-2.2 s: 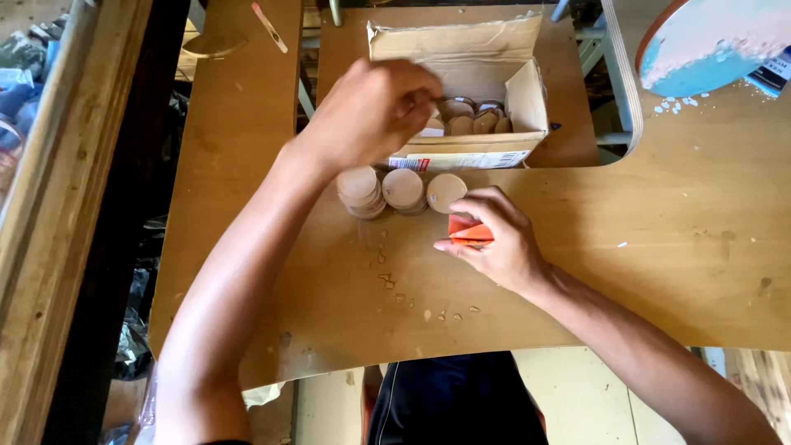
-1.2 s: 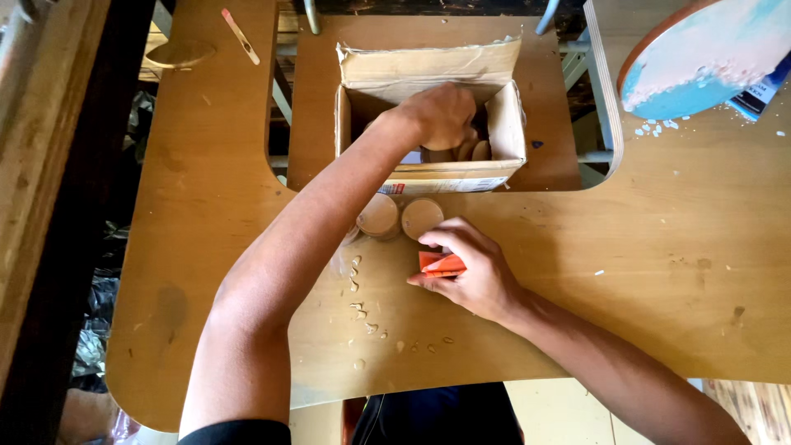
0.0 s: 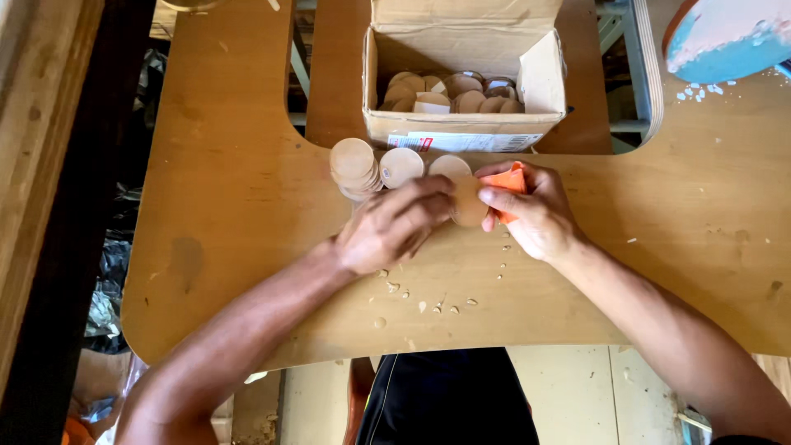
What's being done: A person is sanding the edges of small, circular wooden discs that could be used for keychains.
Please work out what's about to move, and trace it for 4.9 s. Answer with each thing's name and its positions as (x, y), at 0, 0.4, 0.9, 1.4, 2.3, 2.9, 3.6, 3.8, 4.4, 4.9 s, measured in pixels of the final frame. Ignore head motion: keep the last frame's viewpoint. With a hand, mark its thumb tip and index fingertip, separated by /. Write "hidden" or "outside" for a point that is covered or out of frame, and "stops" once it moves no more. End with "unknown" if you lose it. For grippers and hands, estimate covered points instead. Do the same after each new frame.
folded orange sandpaper: (506, 185) (505, 198) (471, 202) (463, 208) (480, 207) (488, 210) (474, 215) (470, 206) (459, 216) (467, 221)
round wooden disc: (467, 201) (461, 205) (453, 207) (453, 204) (457, 210) (456, 214) (450, 208) (445, 202) (448, 201) (455, 208)
left hand: (437, 226)/(448, 209) (448, 212)/(454, 233) (439, 204)/(446, 225) (441, 201)/(446, 224) (444, 208)/(448, 232) (437, 215)/(444, 234) (431, 205)/(439, 224) (429, 200)/(435, 219) (429, 199)/(437, 221) (435, 210)/(443, 230)
right hand: (484, 197)/(480, 182) (478, 206)/(481, 183) (468, 217)/(465, 203) (467, 211)/(464, 205) (461, 211)/(474, 195) (473, 191)/(481, 202) (474, 206)/(465, 206) (465, 217)/(458, 200) (472, 206)/(458, 203) (472, 206)/(461, 206)

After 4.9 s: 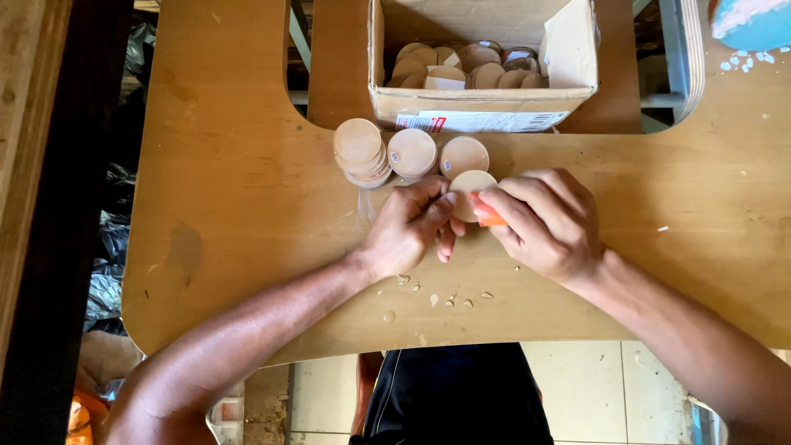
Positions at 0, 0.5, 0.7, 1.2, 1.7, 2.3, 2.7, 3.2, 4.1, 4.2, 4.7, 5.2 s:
folded orange sandpaper: (488, 211) (504, 207) (489, 222) (491, 212) (506, 196) (498, 203) (505, 201) (510, 205) (511, 196) (511, 198) (475, 224) (477, 223)
left hand: (451, 198)/(459, 219) (461, 210)/(468, 229) (467, 216)/(471, 232) (465, 210)/(474, 228) (459, 210)/(464, 227) (458, 206)/(467, 221) (459, 202)/(465, 222) (463, 215)/(464, 219) (472, 222)/(472, 236) (471, 221)/(474, 235) (458, 207)/(464, 221) (457, 199)/(465, 219)
right hand: (493, 194)/(482, 195) (487, 188)/(488, 188) (469, 205)/(466, 203) (477, 194)/(472, 193) (496, 177)/(486, 176) (486, 184)/(479, 183) (497, 184)/(482, 179) (497, 187)/(490, 183) (499, 173)/(496, 172) (505, 174)/(498, 174) (486, 209)/(474, 211) (483, 221)/(472, 204)

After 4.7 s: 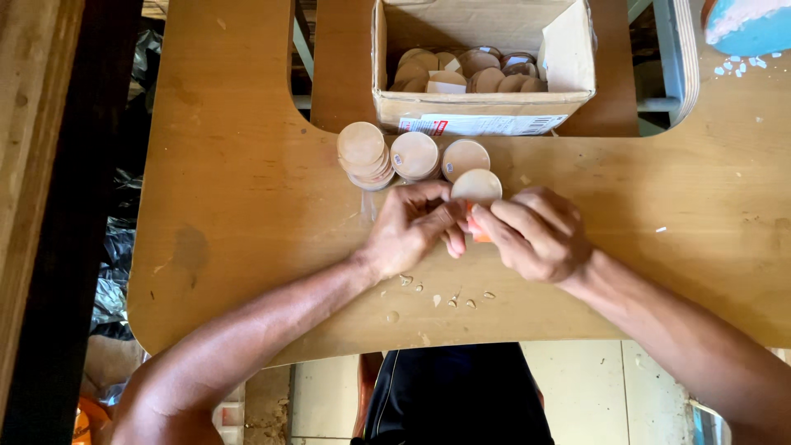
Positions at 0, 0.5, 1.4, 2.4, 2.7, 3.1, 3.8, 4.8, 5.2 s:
folded orange sandpaper: (478, 224) (480, 223) (485, 199) (486, 200) (496, 182) (496, 189) (502, 185) (505, 185) (501, 190)
round wooden disc: (476, 193) (475, 192) (472, 195) (465, 194) (465, 200) (465, 201) (464, 204) stops
left hand: (461, 208)/(467, 221) (460, 199)/(468, 219) (458, 198)/(464, 220) (451, 192)/(450, 213) (452, 195)/(449, 216) stops
right hand: (489, 209)/(477, 211) (486, 220)/(475, 204) (490, 204)/(482, 193) (479, 223)/(472, 223) (484, 204)/(480, 206) (484, 222)/(480, 219) (488, 214)/(485, 209) (492, 211)/(486, 211) (483, 227)/(480, 223)

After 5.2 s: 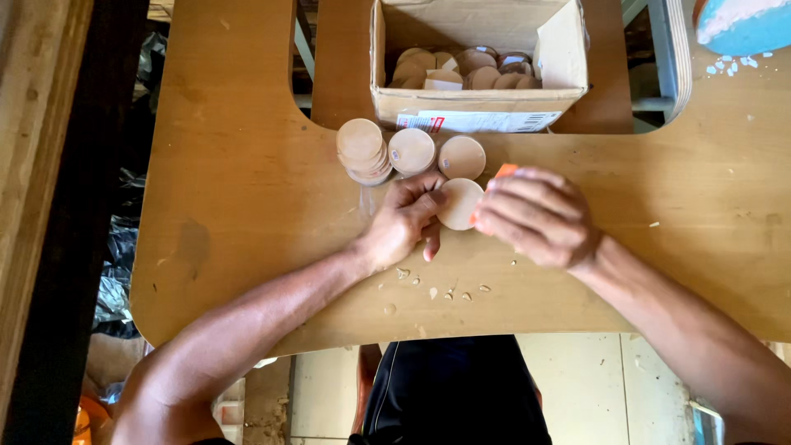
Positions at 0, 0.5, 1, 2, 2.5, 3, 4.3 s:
folded orange sandpaper: (497, 184) (485, 223) (493, 199) (520, 180) (498, 209) (491, 212) (486, 213)
round wooden disc: (460, 204) (466, 204) (473, 195) (476, 196) (471, 199) (481, 194) (478, 201)
left hand: (448, 195)/(447, 210) (450, 201)/(453, 218) (465, 205)/(467, 219) (460, 198)/(462, 213) (457, 196)/(460, 218) (469, 210)/(475, 222) (469, 214)/(478, 225)
right hand: (479, 220)/(476, 217) (481, 215)/(473, 207) (479, 190)/(480, 181) (512, 165)/(503, 162) (494, 191)/(487, 194) (478, 196)/(475, 195) (481, 195)/(472, 194)

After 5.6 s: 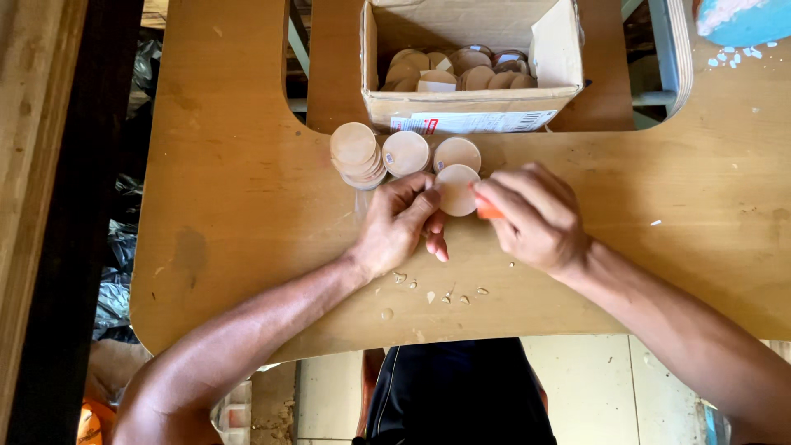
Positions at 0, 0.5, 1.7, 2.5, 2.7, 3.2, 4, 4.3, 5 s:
folded orange sandpaper: (487, 206) (473, 216) (527, 174) (492, 160) (492, 159) (481, 163) (484, 163) (495, 161) (489, 167)
round wooden disc: (456, 190) (455, 184) (489, 160) (458, 155) (456, 158) (450, 161) (451, 161) (460, 156) (451, 158)
stack of wooden discs: (356, 153) (356, 153) (356, 153) (354, 156) (357, 159) (363, 164) stops
left hand: (440, 191)/(444, 210) (439, 191)/(443, 211) (417, 169)/(424, 190) (360, 182)/(362, 118) (366, 192)/(366, 121) (365, 192)/(372, 128) (376, 191)/(366, 124) stops
right hand: (479, 192)/(477, 188) (473, 198)/(466, 195) (487, 190)/(506, 136) (453, 187)/(472, 137) (452, 188)/(475, 137) (445, 188)/(457, 131) (448, 187)/(460, 139) (462, 181)/(466, 143) (457, 185)/(460, 142)

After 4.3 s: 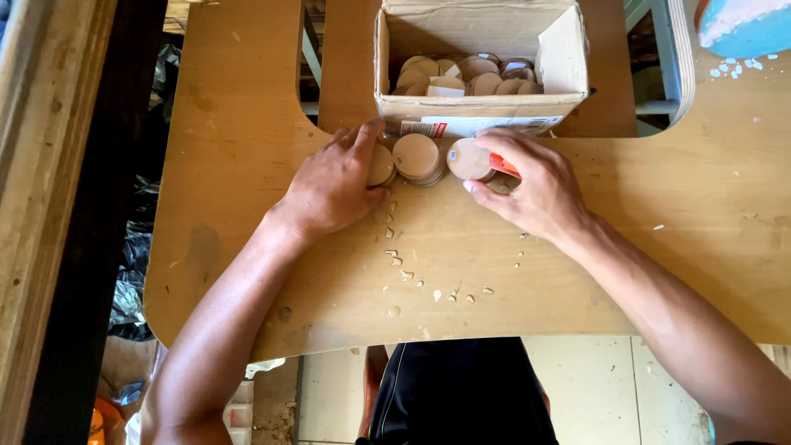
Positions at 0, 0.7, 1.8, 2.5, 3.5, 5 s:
folded orange sandpaper: (503, 163) (497, 169) (516, 187) (514, 188) (547, 169) (531, 176)
round wooden disc: hidden hidden hidden hidden (508, 94) (473, 212)
left hand: (380, 194)/(379, 124) (384, 193)/(380, 125) (437, 65)/(445, 66) (497, 78)/(488, 70) (484, 76)/(489, 85) (456, 208)/(464, 213)
right hand: (471, 183)/(475, 145) (466, 186)/(469, 144) (478, 199)/(494, 173) (476, 200)/(493, 175) (508, 173)/(508, 156) (530, 176)/(514, 160)

